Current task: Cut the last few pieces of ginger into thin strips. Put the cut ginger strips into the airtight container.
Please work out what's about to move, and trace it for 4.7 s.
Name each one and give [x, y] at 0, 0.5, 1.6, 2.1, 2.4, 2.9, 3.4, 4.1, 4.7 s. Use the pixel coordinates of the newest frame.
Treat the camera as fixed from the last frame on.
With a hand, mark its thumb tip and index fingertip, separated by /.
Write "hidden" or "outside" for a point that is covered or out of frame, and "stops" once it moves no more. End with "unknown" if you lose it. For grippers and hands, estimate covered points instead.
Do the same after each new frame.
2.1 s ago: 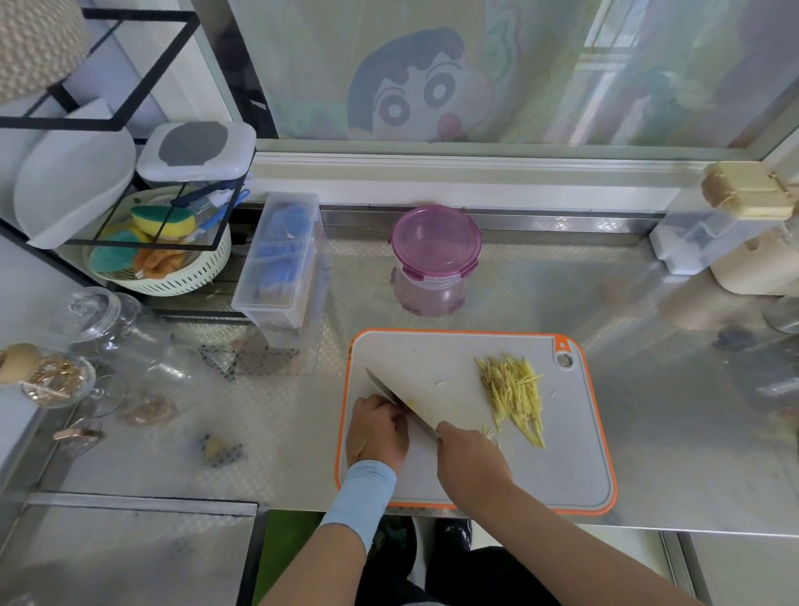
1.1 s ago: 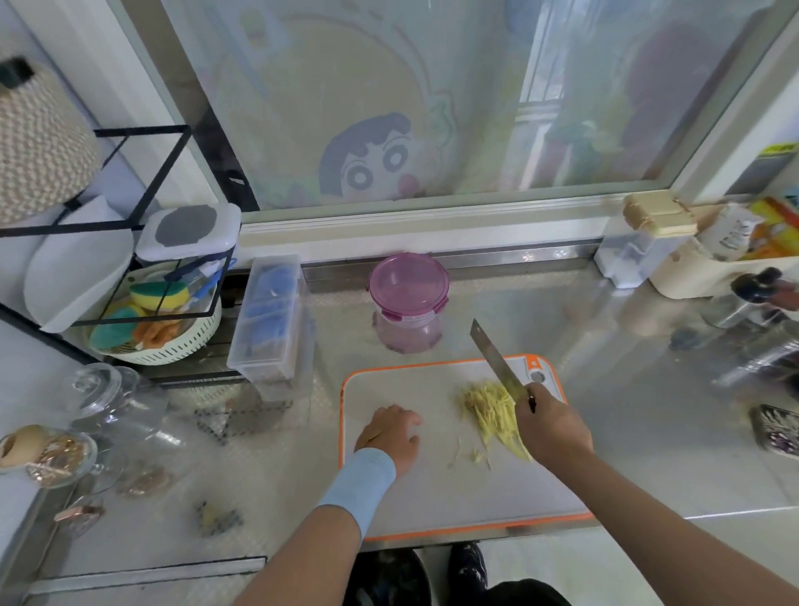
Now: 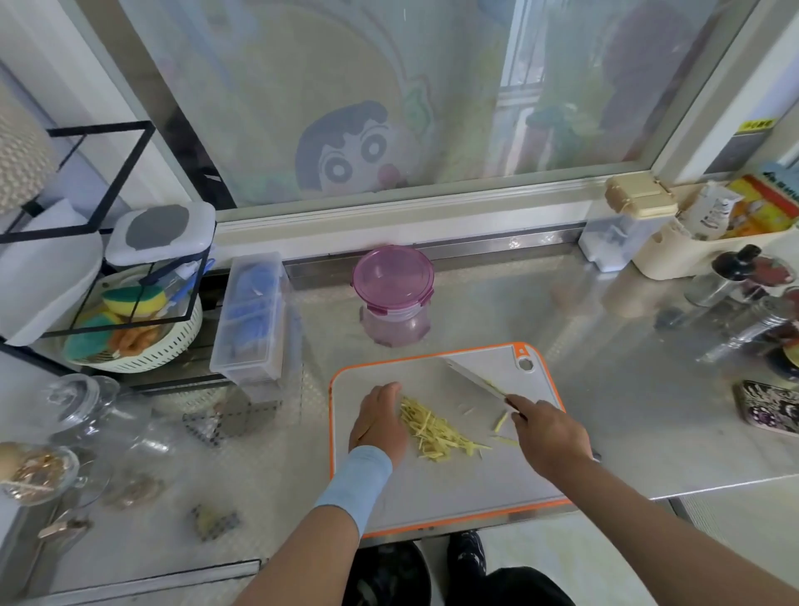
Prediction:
steel cleaver with black handle: [487, 386] [491, 381] [446, 385] [427, 386] [437, 421] [450, 428] [475, 389] [453, 377] [453, 377]
left hand: [384, 414]/[396, 380] [394, 416]/[404, 390] [386, 424]/[437, 370] [363, 408]/[368, 365] [450, 431]/[459, 397] [408, 429]/[406, 409] [388, 406]/[396, 397] [388, 317]/[394, 308] [377, 288]/[377, 284]
right hand: [516, 409]/[509, 393] [512, 418]/[508, 398] [472, 400]/[478, 410] [463, 396]/[469, 396] [458, 438]/[464, 419] [479, 442]/[491, 427] [514, 409]/[516, 388] [459, 357]/[460, 352] [417, 286]/[433, 284]

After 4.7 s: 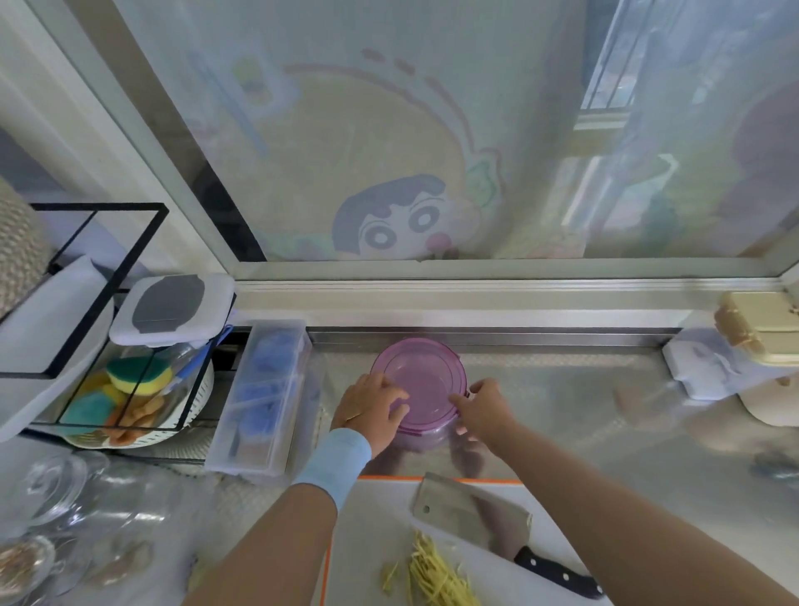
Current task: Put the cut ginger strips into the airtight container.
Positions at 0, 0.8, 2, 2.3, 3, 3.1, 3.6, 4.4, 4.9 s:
round purple clip-on lid: [418, 384] [414, 390] [404, 393] [393, 395] [383, 398] [376, 395] [370, 398] [491, 398] [479, 403]
left hand: [403, 398]/[405, 388] [384, 401]/[363, 381] [381, 372]/[358, 366] [373, 399]/[336, 368] [368, 395]/[336, 349] [364, 388]/[327, 354] [339, 379]/[330, 371] [446, 380]/[441, 377] [464, 413]/[450, 381]
right hand: [452, 395]/[471, 393] [448, 401]/[465, 377] [409, 363]/[433, 337] [404, 385]/[444, 374] [393, 381]/[430, 374] [385, 379]/[419, 374] [381, 379]/[416, 374] [512, 370]/[503, 357] [498, 410]/[495, 380]

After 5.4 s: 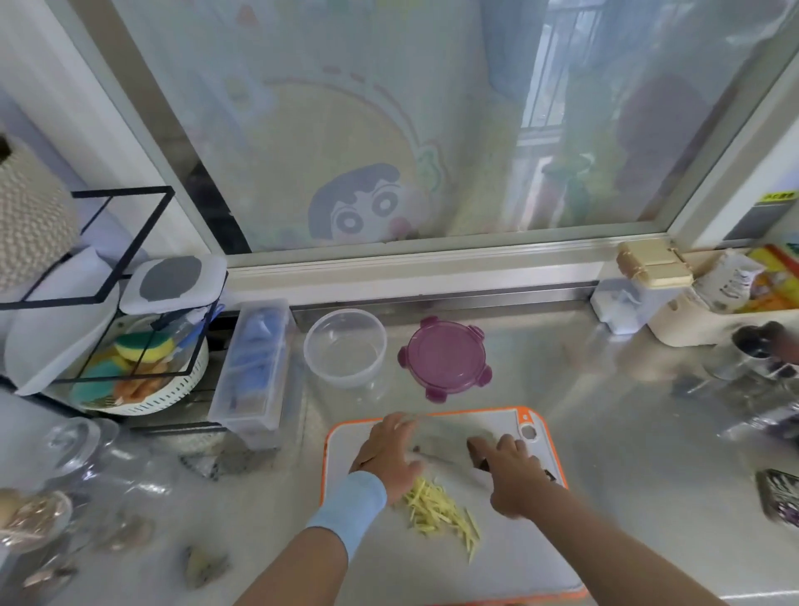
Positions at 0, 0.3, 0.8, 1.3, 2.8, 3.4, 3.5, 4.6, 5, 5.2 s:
steel cleaver with black handle: [454, 452] [459, 446] [517, 516] [460, 503] [368, 319] [365, 316] [368, 322] [373, 326] [363, 334] [363, 337]
pile of yellow ginger strips: [437, 511] [437, 511] [437, 511] [429, 493] [360, 325] hidden hidden [339, 385] stops
left hand: [421, 457]/[415, 417] [400, 478]/[391, 437] [412, 519]/[388, 471] [422, 494]/[391, 444] [364, 312]/[360, 297] [364, 331]/[364, 305] [358, 343]/[359, 316] [346, 369]/[345, 371] [335, 336]/[318, 328] [345, 340]/[326, 331]
right hand: [503, 492]/[478, 447] [504, 493]/[491, 444] [536, 575]/[536, 587] [465, 561]/[470, 580] [376, 338]/[372, 346] [373, 333]/[374, 343] [373, 334]/[375, 344] [384, 340]/[381, 349] [381, 350]/[380, 362] [376, 357]/[382, 368]

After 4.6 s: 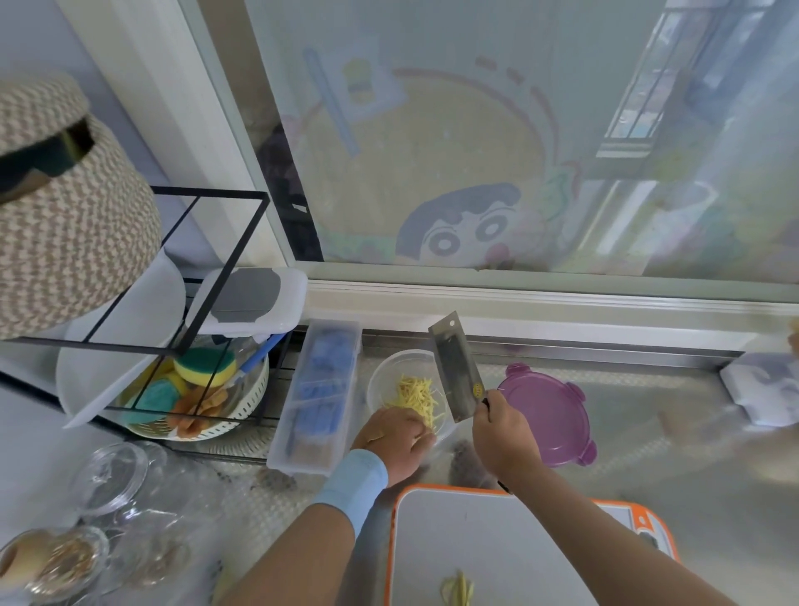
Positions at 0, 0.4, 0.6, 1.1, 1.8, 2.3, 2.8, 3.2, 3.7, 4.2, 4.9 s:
steel cleaver with black handle: [458, 371] [447, 380] [447, 385] [447, 390] [455, 369] [458, 376] [471, 404] [528, 520] outside outside [477, 465]
left hand: [432, 429]/[425, 425] [429, 391]/[404, 373] [438, 396]/[410, 375] [421, 385]/[424, 384] [438, 422]/[446, 420] [420, 438]/[432, 409] [427, 439]/[431, 405] [469, 569]/[469, 521] outside/[454, 583] outside/[460, 588] [476, 472]/[464, 419]
right hand: [485, 403]/[479, 412] [481, 416]/[480, 432] [477, 426]/[481, 439] [483, 431]/[477, 439] [485, 410]/[486, 425] [491, 413]/[490, 431] [511, 441]/[511, 460] [548, 577]/[562, 605] outside outside [484, 521]/[498, 544]

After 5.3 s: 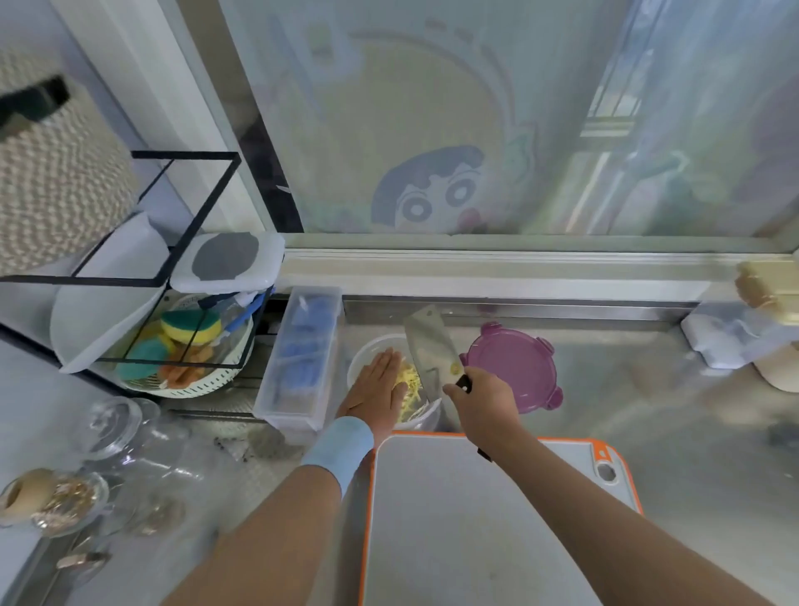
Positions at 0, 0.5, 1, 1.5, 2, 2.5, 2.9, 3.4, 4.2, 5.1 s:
steel cleaver with black handle: [437, 357] [439, 354] [469, 417] [466, 496] [472, 507] stops
round purple clip-on lid: [512, 369] [512, 369] [512, 369] [512, 369] [512, 369] [514, 365] [476, 359] [494, 338] [394, 372] [402, 377]
left hand: [400, 381]/[395, 351] [369, 393]/[393, 346] [359, 383]/[368, 388] [444, 451]/[453, 440] [486, 391]/[485, 367] [506, 363]/[472, 338] [490, 390]/[476, 361] [490, 373]/[481, 342] [348, 368]/[348, 384] [362, 386]/[362, 394]
right hand: [449, 383]/[456, 391] [450, 380]/[459, 375] [517, 467]/[520, 469] [511, 536]/[509, 520] [522, 414]/[517, 395] [523, 404]/[530, 358] [515, 411]/[512, 382] [522, 363]/[513, 360] [436, 355]/[430, 342] [449, 371]/[440, 366]

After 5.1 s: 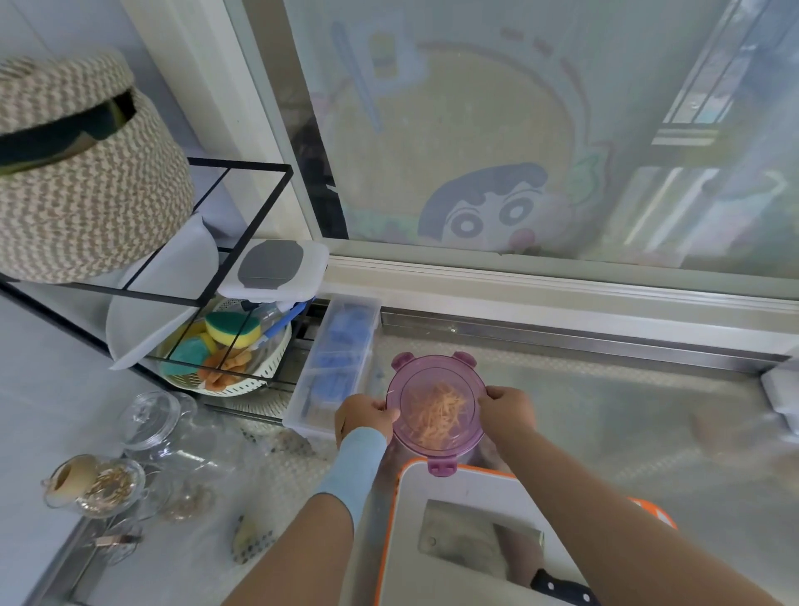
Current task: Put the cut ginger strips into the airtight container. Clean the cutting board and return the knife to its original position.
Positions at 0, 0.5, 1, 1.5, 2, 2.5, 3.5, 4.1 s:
steel cleaver with black handle: [494, 547] [494, 547] [494, 547] [494, 547] [494, 547] [494, 547] [519, 566] outside
pile of yellow ginger strips: [437, 416] [437, 416] [437, 416] [437, 416] [437, 416] [450, 370] [458, 385] [458, 385]
round purple clip-on lid: [436, 406] [436, 406] [436, 402] [437, 403] [443, 398] [456, 355] stops
round clear plastic container: [436, 421] [436, 421] [436, 421] [436, 421] [436, 421] [454, 376] stops
left hand: [394, 409]/[393, 418] [409, 392]/[399, 355] [402, 393]/[396, 396] [394, 452]/[391, 472] [428, 489]/[431, 480] [412, 393]/[430, 358] outside outside
right hand: [486, 404]/[476, 396] [450, 394]/[459, 349] [448, 389]/[459, 341] [441, 472]/[427, 400] [454, 455]/[435, 405] [480, 396]/[451, 356] outside outside

